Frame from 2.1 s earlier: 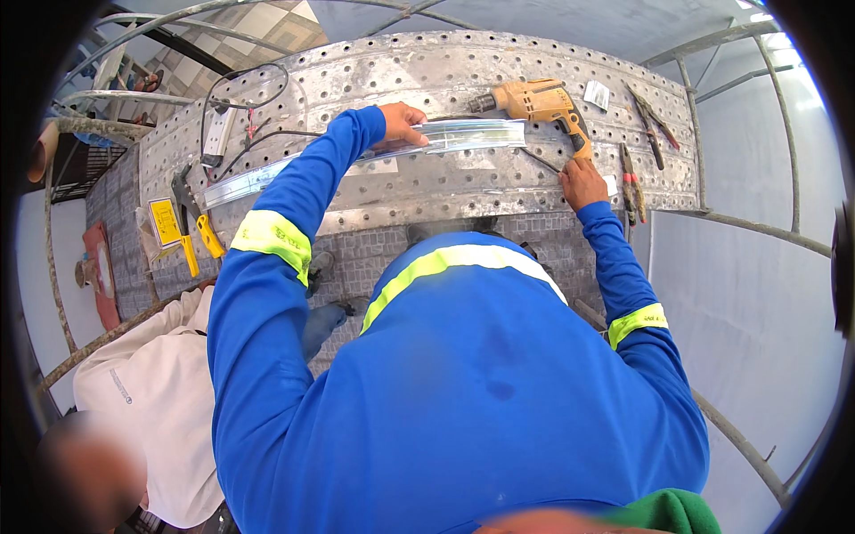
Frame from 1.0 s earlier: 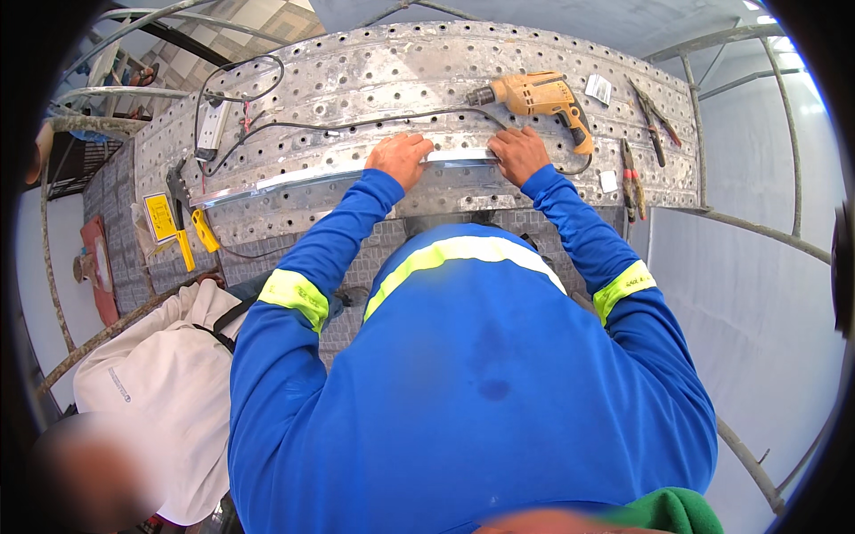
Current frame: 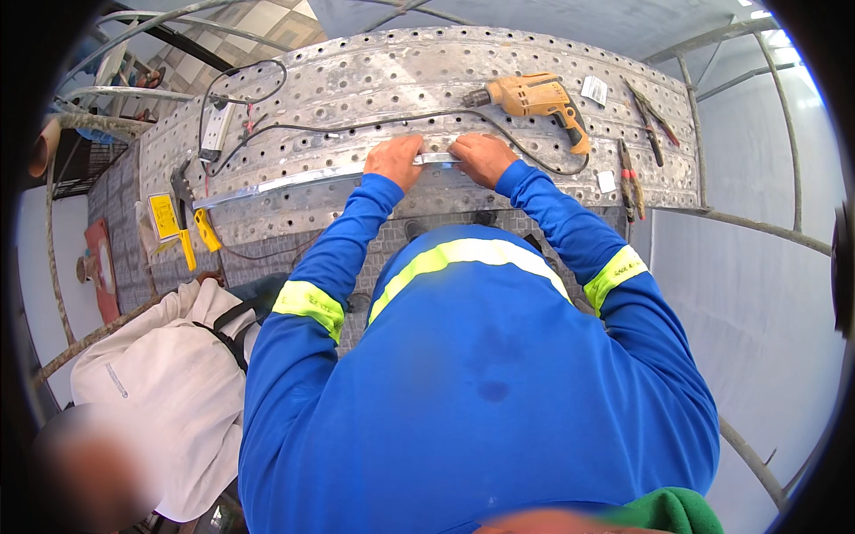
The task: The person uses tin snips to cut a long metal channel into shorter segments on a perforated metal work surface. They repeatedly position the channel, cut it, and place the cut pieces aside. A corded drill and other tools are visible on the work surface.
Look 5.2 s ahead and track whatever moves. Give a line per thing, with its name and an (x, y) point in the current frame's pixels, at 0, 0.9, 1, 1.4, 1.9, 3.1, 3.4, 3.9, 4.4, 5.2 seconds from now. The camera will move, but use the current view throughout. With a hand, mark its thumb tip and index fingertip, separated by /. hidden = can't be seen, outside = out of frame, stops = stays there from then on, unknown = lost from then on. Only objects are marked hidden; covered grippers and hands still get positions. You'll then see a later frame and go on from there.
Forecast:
long metal channel: (325, 174) (320, 173) (322, 171) (321, 171) (324, 174) (351, 165) (357, 163) (344, 173) (348, 178) (351, 183)
short metal channel piece: (468, 158) (468, 159) (467, 158) (468, 159) (473, 160) (567, 124) (599, 122) stops
tin snips with dark red handles: (647, 116) (647, 116) (647, 116) (647, 116) (647, 116) (647, 116) (647, 116) (643, 114) (583, 179) (530, 191)
left hand: (419, 163)/(417, 150) (420, 163)/(426, 148) (418, 163)/(426, 149) (422, 162)/(424, 150) (419, 164)/(416, 151) (402, 145)/(390, 140) (439, 170)/(427, 133) (434, 176)/(430, 156) (445, 181)/(439, 162) (453, 191)/(440, 171)
right hand: (459, 165)/(455, 154) (473, 170)/(473, 151) (472, 169)/(473, 150) (470, 170)/(471, 152) (486, 166)/(477, 148) (586, 135)/(592, 137) (606, 128)/(608, 126) (639, 147)/(655, 116) (602, 227)/(587, 194) (568, 218)/(546, 191)

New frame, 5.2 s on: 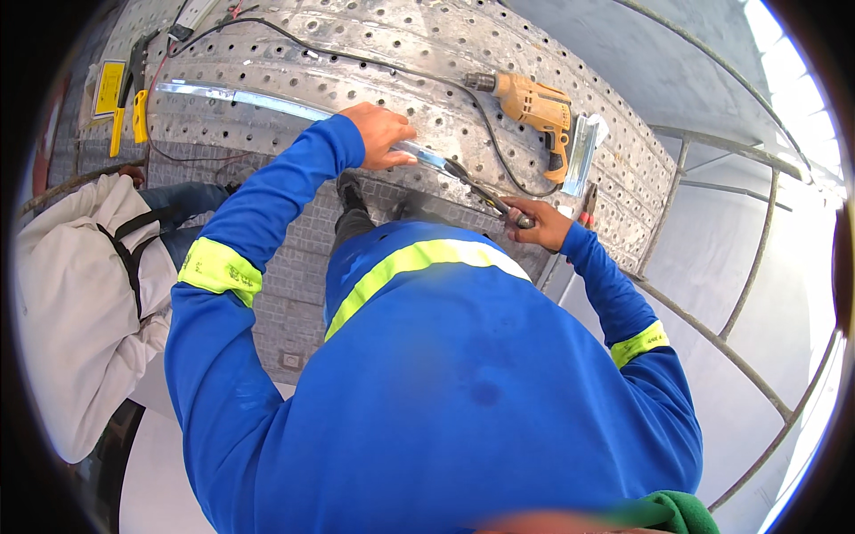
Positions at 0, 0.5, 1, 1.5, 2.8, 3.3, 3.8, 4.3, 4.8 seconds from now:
short metal channel piece: (580, 156) (580, 156) (580, 156) (580, 156) (580, 156) (580, 156) (594, 154) (479, 166) (475, 169)
tin snips with dark red handles: (488, 195) (489, 190) (488, 188) (486, 188) (476, 177) (631, 172) (629, 180) stops
left hand: (409, 162)/(405, 136) (410, 161)/(406, 136) (409, 163)/(406, 137) (411, 164)/(407, 137) (407, 167)/(408, 137) (386, 158)/(397, 119) (384, 142)/(401, 101) (390, 157)/(414, 126) (390, 158)/(411, 126)
right hand: (512, 236)/(501, 200) (514, 231)/(501, 193) (518, 229)/(504, 191) (515, 224)/(506, 196) (501, 216)/(501, 185) (610, 180)/(632, 186) (582, 163)/(584, 163) (491, 164)/(485, 150) (467, 183)/(473, 151)

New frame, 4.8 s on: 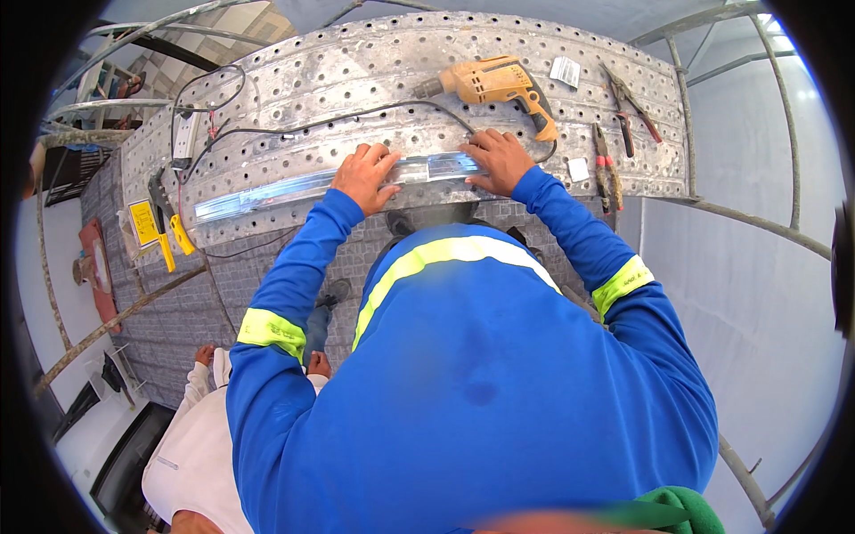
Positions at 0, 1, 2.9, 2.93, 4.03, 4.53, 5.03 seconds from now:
long metal channel: (307, 184) (306, 182) (309, 203) stops
left hand: (394, 188)/(397, 154) (391, 186)/(394, 154) (398, 190)/(405, 155) (398, 189)/(405, 154) (402, 191)/(409, 157) (405, 198)/(413, 163) (389, 203)/(384, 167)

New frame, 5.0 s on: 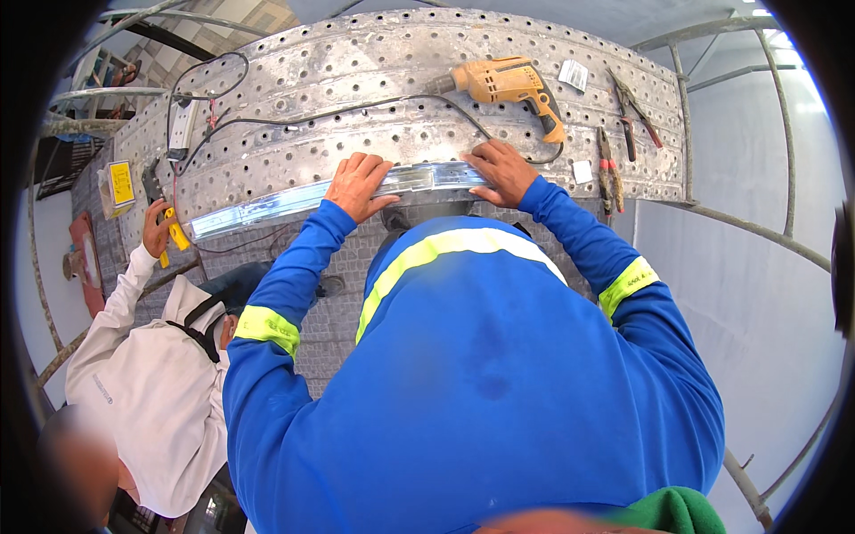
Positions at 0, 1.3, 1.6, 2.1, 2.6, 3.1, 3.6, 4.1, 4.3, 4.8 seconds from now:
long metal channel: (311, 195) (319, 188) (316, 182) (312, 202) (312, 205) (312, 191) (307, 165) (295, 174) (295, 182) (293, 190)
short metal channel piece: (462, 175) (482, 168) (478, 162) (489, 199) (490, 207) (483, 188) (461, 165) (466, 159) (466, 169) (462, 183)
worn pliers with red collars: (608, 171) (608, 171) (612, 170) (561, 239) (546, 243) (545, 235) (478, 212) (414, 197) (424, 193) (439, 217)
left hand: (394, 199)/(390, 163) (400, 191)/(395, 158) (391, 189)/(387, 154) (387, 214)/(390, 183) (393, 217)/(398, 189) (386, 205)/(414, 168) (381, 174)/(395, 143) (370, 164)/(383, 149) (372, 174)/(401, 151) (386, 202)/(387, 162)
right hand: (476, 191)/(465, 155) (588, 168)/(613, 141) (601, 195)/(621, 172) (550, 255)/(544, 242) (537, 258)/(537, 242) (533, 251)/(543, 230) (476, 238)/(490, 204) (435, 219)/(437, 186) (447, 220)/(452, 187) (457, 248)/(465, 212)

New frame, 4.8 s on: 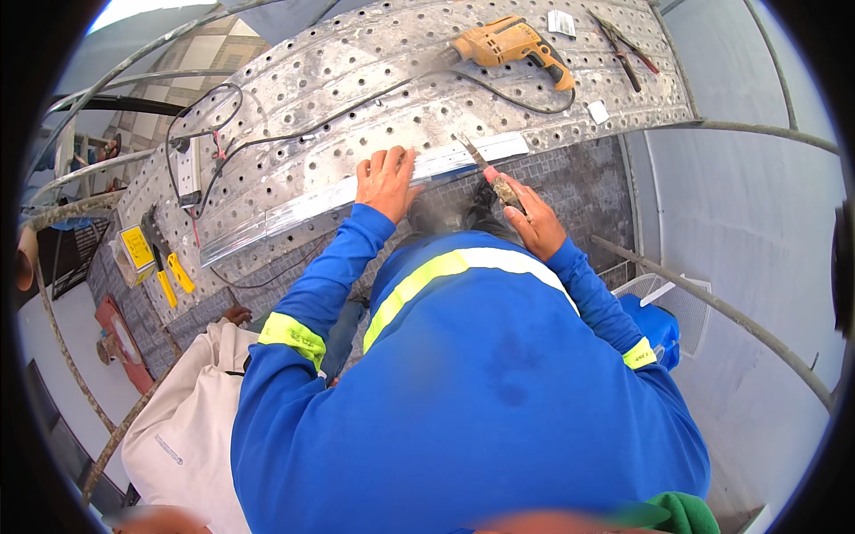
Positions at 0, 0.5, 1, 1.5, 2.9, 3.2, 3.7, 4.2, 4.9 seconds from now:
long metal channel: (323, 200) (316, 195) (315, 196) (310, 188) (315, 171) (319, 172) (315, 177) stops
short metal channel piece: (492, 150) (483, 136) (483, 134) (483, 114) (475, 108) (473, 112) (463, 131) stops
worn pliers with red collars: (493, 178) (467, 178) (455, 179) (473, 150) (606, 81) stops
left hand: (421, 187)/(412, 148) (415, 175)/(406, 142) (415, 174)/(406, 141) (409, 146)/(417, 124) (402, 146)/(408, 106) (399, 152)/(403, 108) (406, 156)/(390, 124) (407, 167)/(395, 132) (411, 164)/(401, 129)
right hand: (508, 212)/(505, 175) (481, 213)/(470, 175) (469, 211)/(459, 179) (487, 184)/(486, 153) (537, 64)/(546, 34) (517, 62)/(520, 19) (467, 149)/(441, 113) stops

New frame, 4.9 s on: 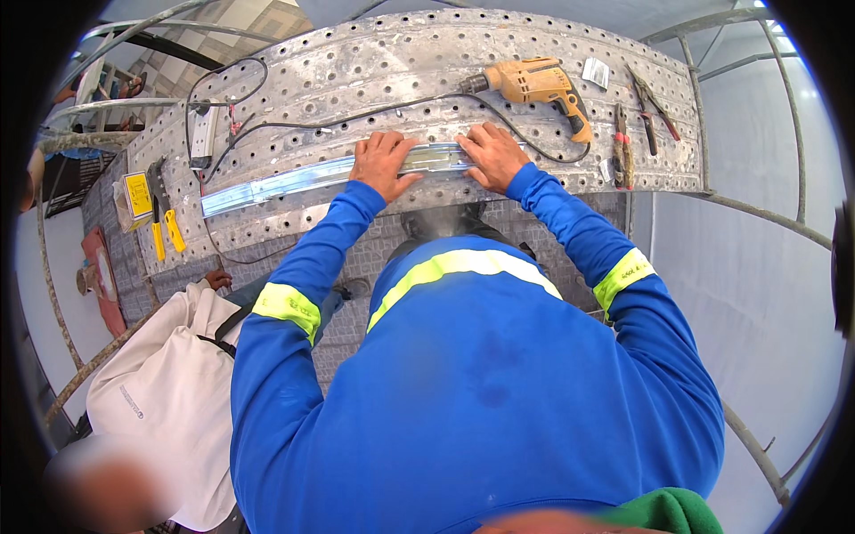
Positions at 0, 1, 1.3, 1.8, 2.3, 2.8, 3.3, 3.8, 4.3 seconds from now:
long metal channel: (321, 174) (332, 178) (331, 184) (333, 170) (329, 156) (330, 163) (329, 161) (331, 166) (332, 176)
short metal channel piece: (470, 158) (492, 155) (495, 161) (494, 148) (494, 141) (498, 148) (500, 139) (500, 146) (500, 154)
left hand: (418, 178)/(415, 143) (398, 179)/(399, 155) (399, 182)/(403, 161) (397, 176)/(396, 150) (417, 172)/(419, 132) (425, 162)/(423, 138) (445, 155)/(419, 134) (446, 159)/(422, 149) (441, 167)/(424, 156)
right hand: (471, 171)/(459, 137) (632, 124)/(662, 110) (635, 125)/(658, 102) (635, 126)/(659, 116) (492, 167)/(491, 116) (479, 148)/(475, 136) (470, 154)/(459, 117) (468, 157)/(459, 136) (469, 166)/(456, 146)

